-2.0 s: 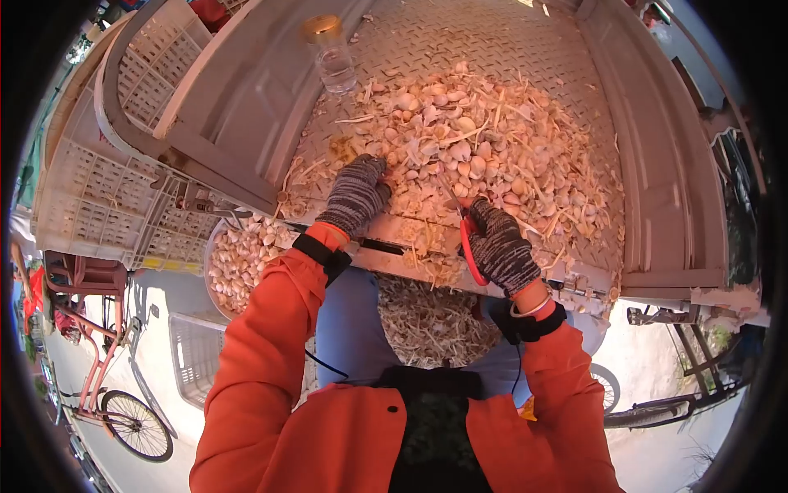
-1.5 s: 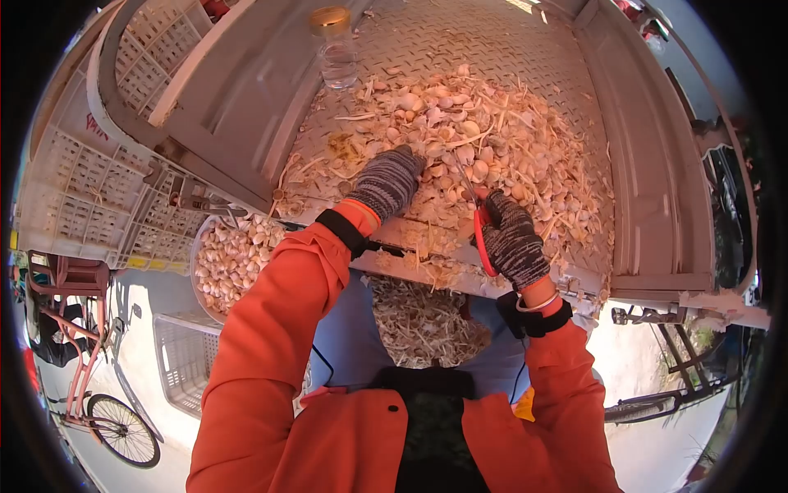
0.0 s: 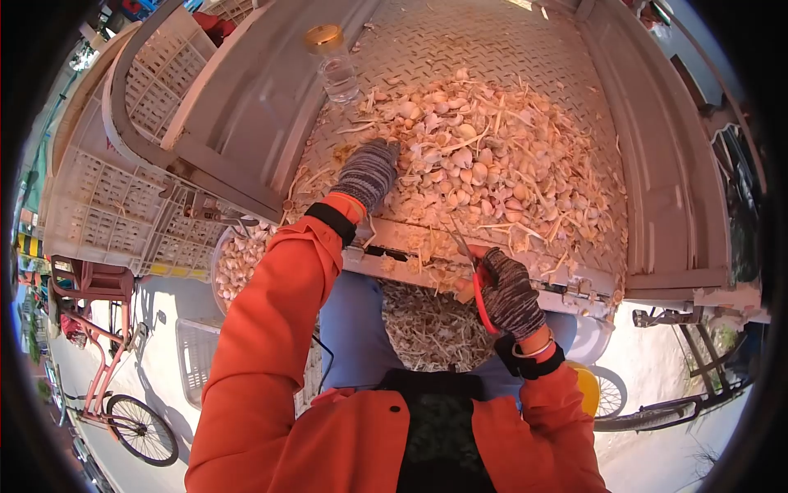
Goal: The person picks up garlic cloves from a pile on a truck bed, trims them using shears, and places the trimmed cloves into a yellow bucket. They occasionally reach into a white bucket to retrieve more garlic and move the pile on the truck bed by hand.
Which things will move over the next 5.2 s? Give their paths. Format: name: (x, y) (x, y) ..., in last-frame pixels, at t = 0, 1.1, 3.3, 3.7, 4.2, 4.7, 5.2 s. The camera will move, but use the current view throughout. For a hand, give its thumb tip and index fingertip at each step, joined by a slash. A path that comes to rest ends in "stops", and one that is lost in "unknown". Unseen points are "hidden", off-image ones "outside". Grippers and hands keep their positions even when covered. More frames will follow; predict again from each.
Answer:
red-handled shears: (475, 269) (450, 263) hidden (513, 365) (547, 321) (563, 328) (537, 339)
pale garlic clove: hidden hidden hidden hidden hidden (520, 204) (516, 301)
left hand: (390, 168)/(387, 152) (376, 221)/(364, 207) unknown
right hand: (477, 280)/(468, 252) (434, 278)/(445, 238) unknown

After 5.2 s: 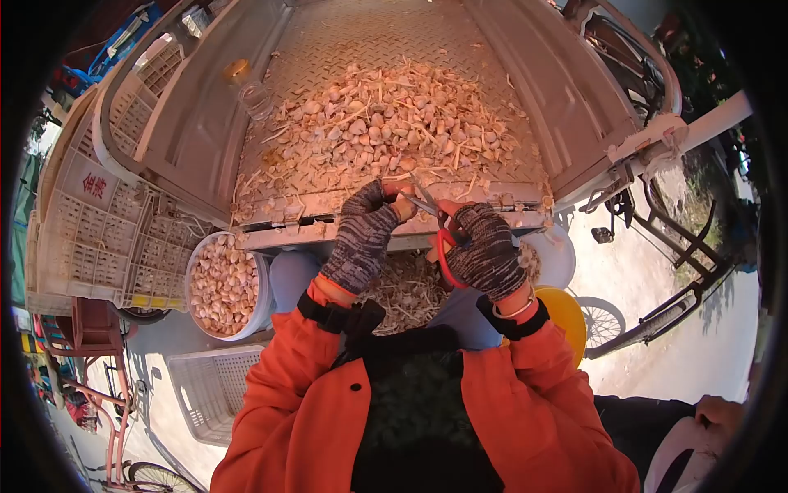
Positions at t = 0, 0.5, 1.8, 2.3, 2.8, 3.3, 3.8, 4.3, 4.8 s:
red-handled shears: (441, 226) (470, 216) (254, 310) (356, 231) (427, 206) (437, 199) (471, 207) (463, 161) (435, 225)
left hand: (405, 204)/(404, 189) (398, 158)/(400, 155) (258, 293)/(269, 285) (263, 228)/(255, 205) (348, 111)/(353, 91) (377, 152)/(383, 142) (394, 134)/(393, 112) (377, 121)/(382, 122) (420, 240)/(426, 247)
right hand: (438, 242)/(444, 207) (453, 227)/(457, 202) (277, 313)/(248, 293) (358, 250)/(349, 222) (416, 220)/(423, 189) (426, 215)/(439, 177) (458, 218)/(470, 193) (459, 168)/(460, 145) (437, 230)/(434, 211)

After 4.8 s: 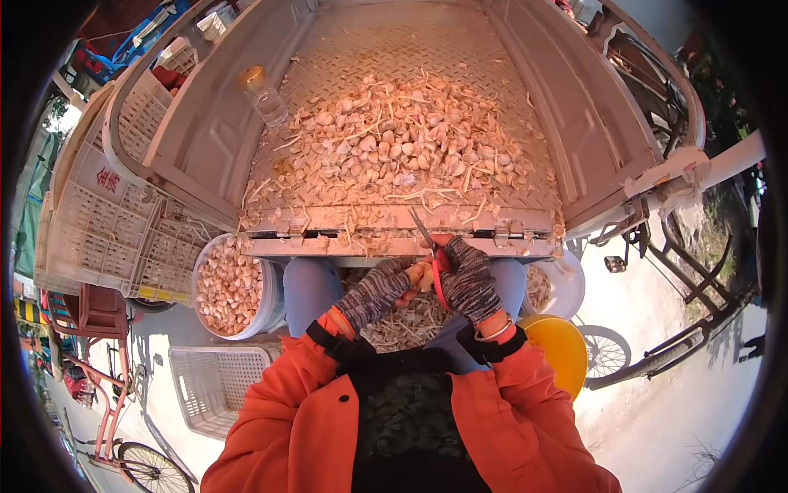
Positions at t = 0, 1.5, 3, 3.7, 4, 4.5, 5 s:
red-handled shears: (435, 253) (480, 268) (472, 309) (458, 316) (454, 318) (461, 295) (460, 266)
left hand: (417, 267)/(425, 274) (420, 169)/(415, 149) (448, 283)/(455, 281) (583, 367)/(593, 347) (453, 204)/(461, 193) (416, 169)/(421, 154) (428, 245)/(436, 246)
right hand: (436, 258)/(435, 238) (473, 272)/(478, 245) (466, 317)/(466, 300) (474, 335)/(462, 325) (455, 308)/(439, 303) (449, 297)/(451, 274) (439, 266)/(455, 234)

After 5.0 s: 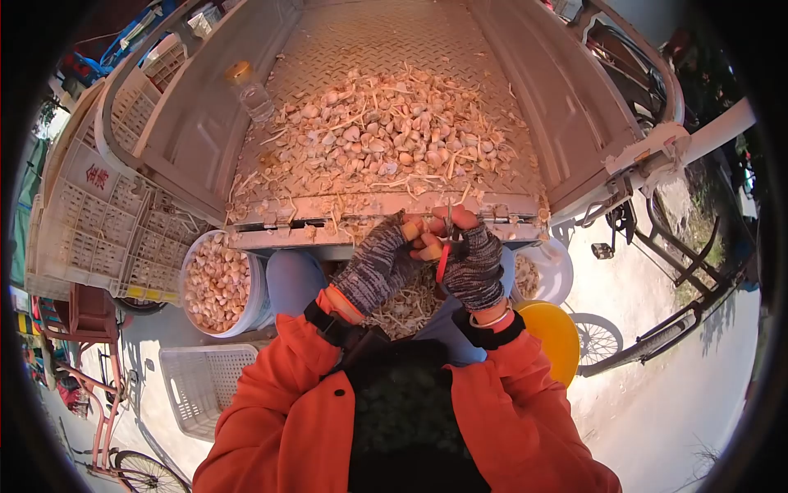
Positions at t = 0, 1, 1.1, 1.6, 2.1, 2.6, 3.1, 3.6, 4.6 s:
red-handled shears: (447, 244) (448, 235) (455, 204) (427, 235) (447, 235) (470, 237) (461, 241) (410, 333) (484, 262)
pale garlic clove: hidden hidden (376, 131) (393, 210) (364, 228) (394, 242) (428, 258) (466, 276) hidden
left hand: (414, 223)/(422, 225) (396, 134)/(389, 129) (390, 141)/(388, 140) (389, 215)/(397, 200) (365, 191)/(375, 186) (400, 145)/(403, 125) (428, 221)/(430, 197) (487, 245)/(495, 239) (469, 135)/(475, 124)
right hand: (425, 245)/(440, 212) (429, 240)/(437, 213) (432, 213)/(444, 184) (428, 252)/(433, 222) (431, 249)/(427, 231) (455, 237)/(458, 219) (453, 252)/(461, 226) (410, 316)/(405, 306) (483, 259)/(472, 242)

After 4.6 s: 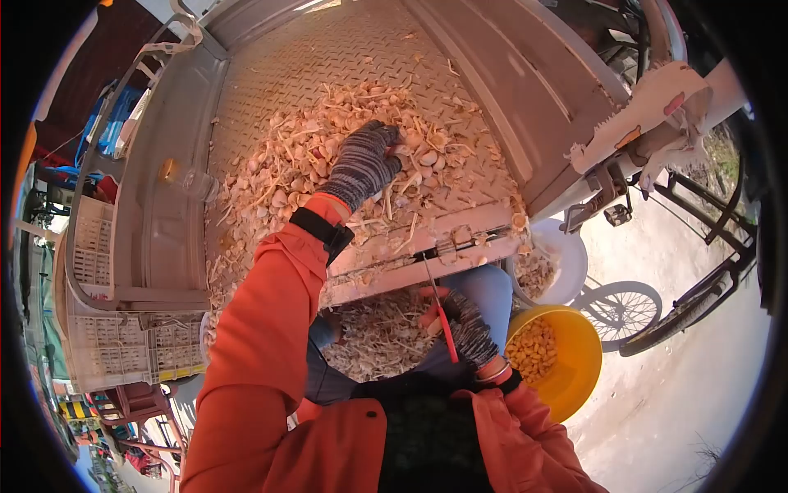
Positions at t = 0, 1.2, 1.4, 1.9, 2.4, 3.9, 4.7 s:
red-handled shears: (441, 312) (407, 320) (414, 316) (397, 327) (388, 337) (347, 350) (357, 341)
garlic clove with loose papery skin: hidden (373, 325) (376, 326) (365, 341) (356, 346) (298, 347) hidden
left hand: (392, 160)/(397, 141) (371, 331)/(374, 306) (368, 334)/(369, 317) (354, 346)/(358, 336) (343, 350)/(348, 342) (287, 351)/(290, 342) (283, 240)/(278, 223)
right hand: (436, 311)/(425, 289) (381, 339)/(389, 294) (383, 337)/(390, 295) (367, 354)/(377, 308) (359, 360)/(369, 320) (350, 363)/(338, 338) (364, 351)/(353, 330)

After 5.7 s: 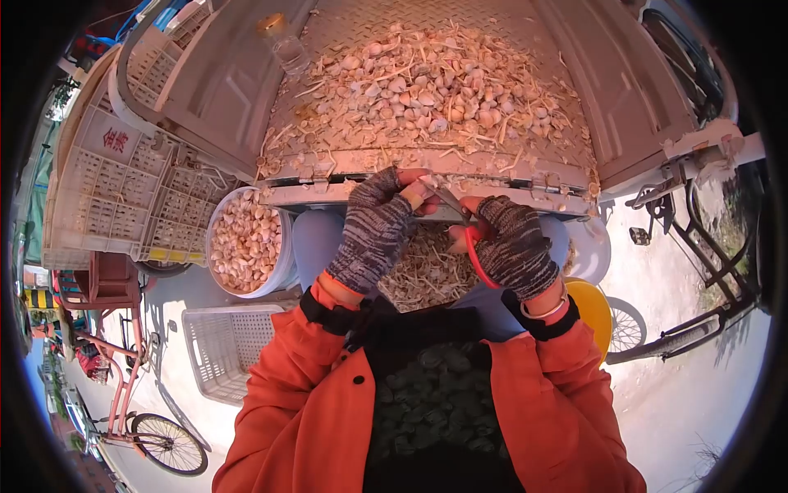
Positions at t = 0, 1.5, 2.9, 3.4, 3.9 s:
red-handled shears: (467, 222) (481, 106) (505, 144) (494, 174) (538, 201)
left hand: (423, 186)/(425, 176) (441, 178)/(445, 160) (465, 123)/(462, 113) (469, 146)/(456, 137) (468, 127)/(471, 128)
right hand: (452, 241)/(466, 205) (489, 118)/(488, 94) (508, 153)/(508, 129) (489, 180)/(492, 165) (526, 205)/(528, 184)

